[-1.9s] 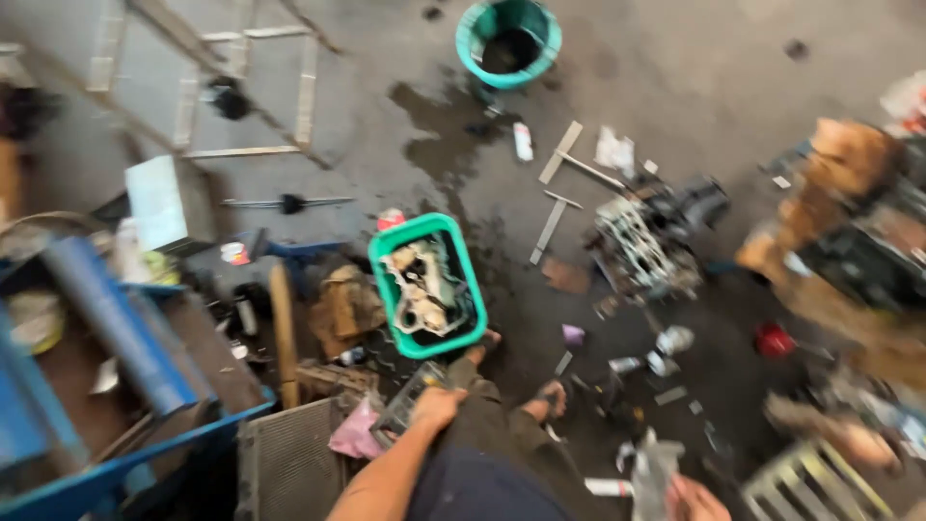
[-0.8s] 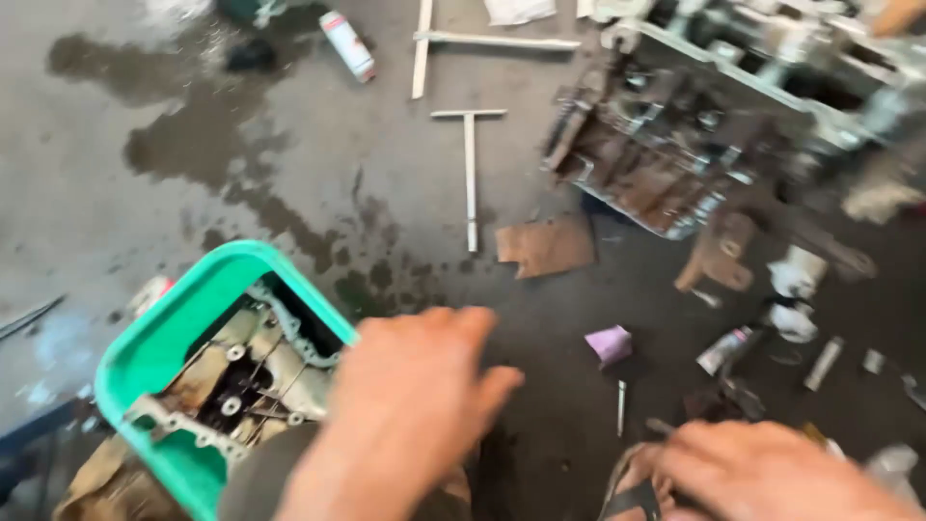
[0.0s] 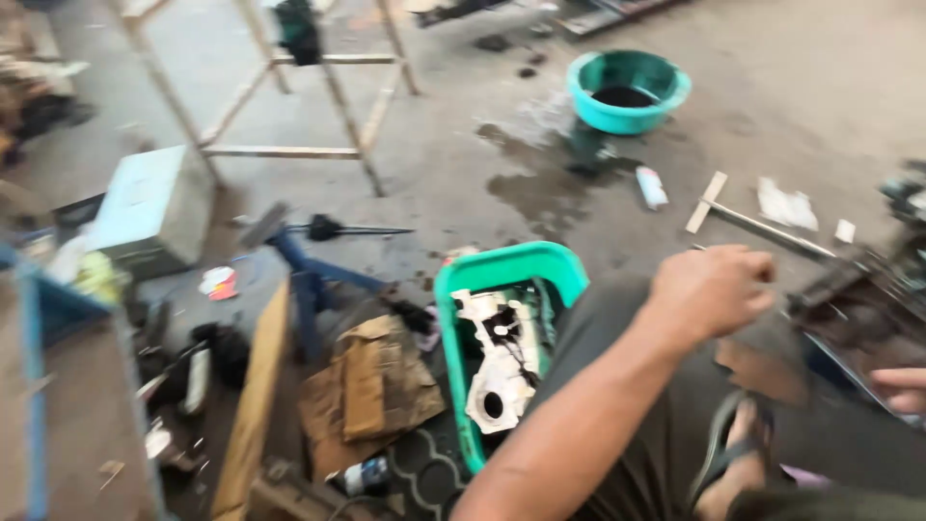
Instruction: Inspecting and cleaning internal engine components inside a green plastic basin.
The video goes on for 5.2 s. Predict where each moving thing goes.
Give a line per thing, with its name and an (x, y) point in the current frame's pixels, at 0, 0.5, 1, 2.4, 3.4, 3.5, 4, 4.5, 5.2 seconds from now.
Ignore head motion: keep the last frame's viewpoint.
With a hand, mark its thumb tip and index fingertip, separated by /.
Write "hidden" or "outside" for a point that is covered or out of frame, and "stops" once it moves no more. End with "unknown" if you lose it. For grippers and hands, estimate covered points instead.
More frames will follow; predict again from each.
metal engine timing cover: (502, 355) (502, 355) (502, 355) (502, 355) (502, 355) (575, 332) (575, 327) (577, 323) (602, 303)
left hand: (761, 295)/(757, 278) (803, 296)/(790, 272) (593, 277)/(594, 262) (536, 270)/(572, 221) (572, 299)/(568, 284) (570, 304)/(565, 292) (582, 303)/(555, 300) (568, 278)/(562, 290) (584, 258)/(574, 256)

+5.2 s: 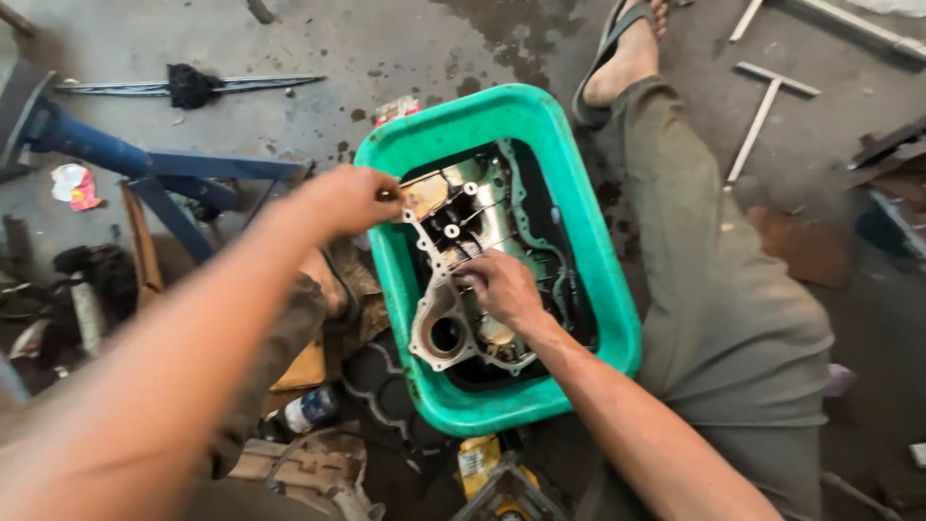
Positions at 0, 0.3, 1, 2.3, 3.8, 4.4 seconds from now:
metal engine timing cover: (475, 260) (472, 245) (471, 236) (459, 237) (469, 235) (460, 234)
small purple scouring pad: (466, 276) (462, 264) (462, 260) hidden (465, 262) (461, 258)
left hand: (398, 238)/(393, 223) (426, 260)/(410, 240) (438, 272)/(429, 270) stops
right hand: (468, 278)/(465, 270) (473, 278)/(461, 269) (468, 263)/(460, 262) (476, 267)/(461, 268) (459, 265)/(463, 258) (459, 253)/(462, 253)

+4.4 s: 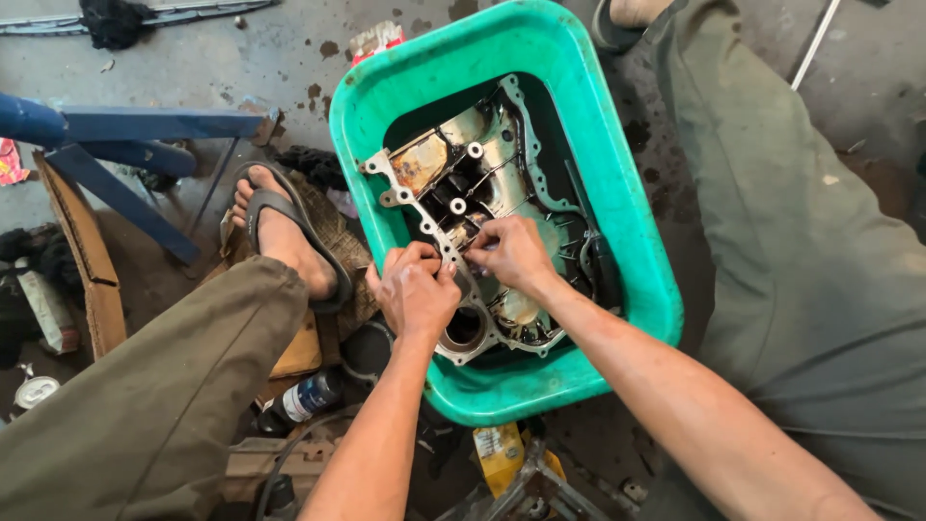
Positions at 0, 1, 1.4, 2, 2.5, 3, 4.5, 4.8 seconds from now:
right hand: (476, 244)/(480, 244) (470, 248)/(474, 242) (476, 248)/(480, 243) (473, 248)/(478, 243) (477, 252)/(482, 247) (483, 254)/(488, 247) (494, 263)/(484, 255) (499, 266)/(481, 248)

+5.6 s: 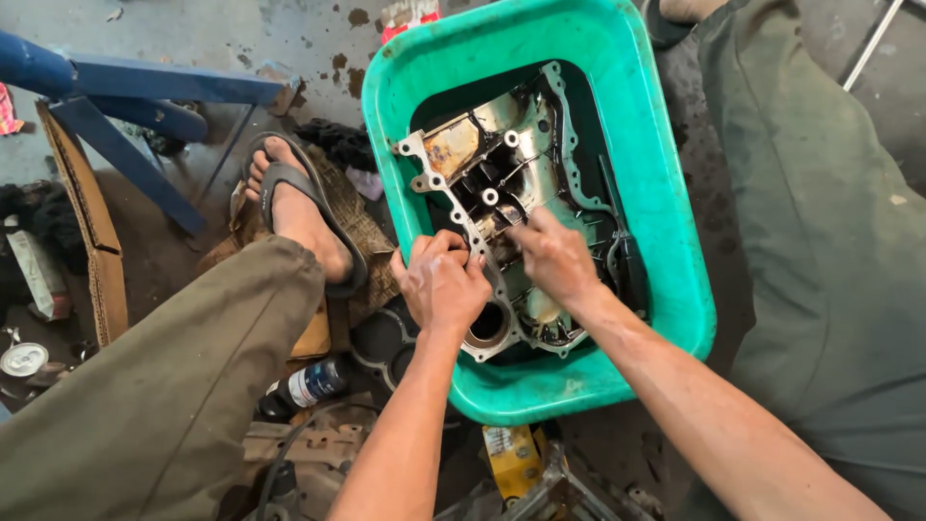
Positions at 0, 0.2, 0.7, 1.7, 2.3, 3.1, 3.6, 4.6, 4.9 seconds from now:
small purple scouring pad: (515, 221) (511, 219) (525, 239) (522, 238) (529, 246) (532, 245) (522, 244) stops
right hand: (524, 251)/(506, 239) (518, 253)/(502, 239) (513, 237)/(511, 228) (513, 227)/(509, 249) (515, 237)/(510, 256) (513, 235)/(509, 255) stops

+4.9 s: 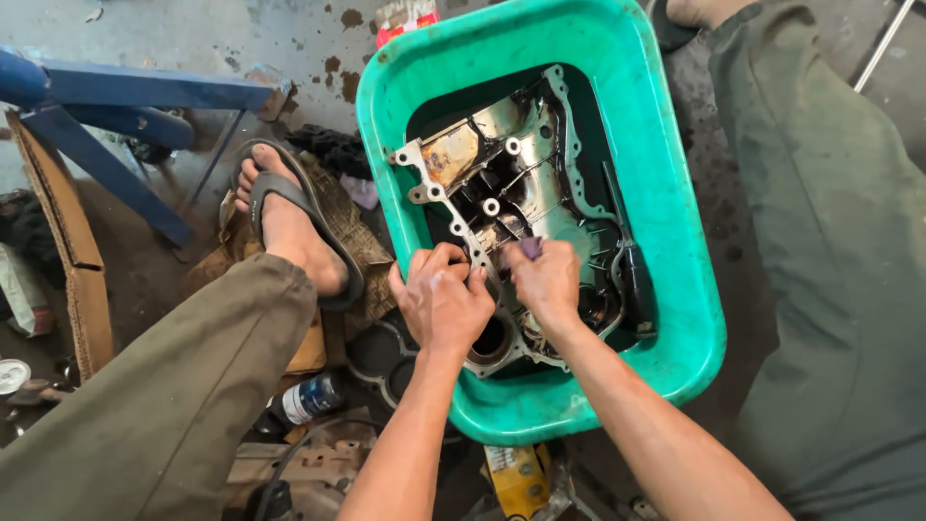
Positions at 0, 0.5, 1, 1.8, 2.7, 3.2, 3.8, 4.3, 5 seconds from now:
metal engine timing cover: (514, 224) (509, 222) (513, 221) (511, 222) (506, 225) (505, 230) (511, 234) (505, 225) (493, 225)
small purple scouring pad: (527, 249) (518, 251) (525, 249) (523, 247) (579, 228) (539, 280) (504, 267) (519, 225) (563, 163)
right hand: (509, 244)/(511, 266) (502, 244)/(510, 263) (510, 239)/(519, 256) (505, 240)/(512, 254) (555, 234)/(559, 234) (523, 281)/(526, 273) (513, 270)/(505, 266) (539, 240)/(528, 236) (572, 170)/(566, 170)

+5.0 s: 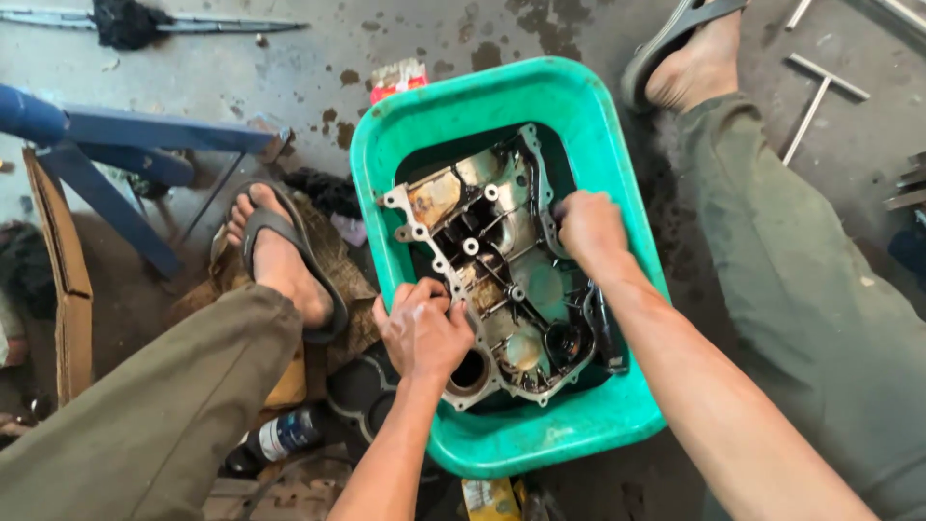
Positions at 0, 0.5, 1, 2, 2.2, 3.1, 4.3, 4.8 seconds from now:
small purple scouring pad: (558, 213) (491, 298) (498, 305) (494, 306) (502, 298) (496, 294) (477, 297) (490, 284)
right hand: (567, 220)/(561, 219) (494, 305)/(487, 289) (502, 310)/(493, 303) (509, 297)/(502, 297) (510, 299)/(501, 300) (491, 308)/(496, 299) (479, 308)/(480, 300) (488, 291)/(487, 278)

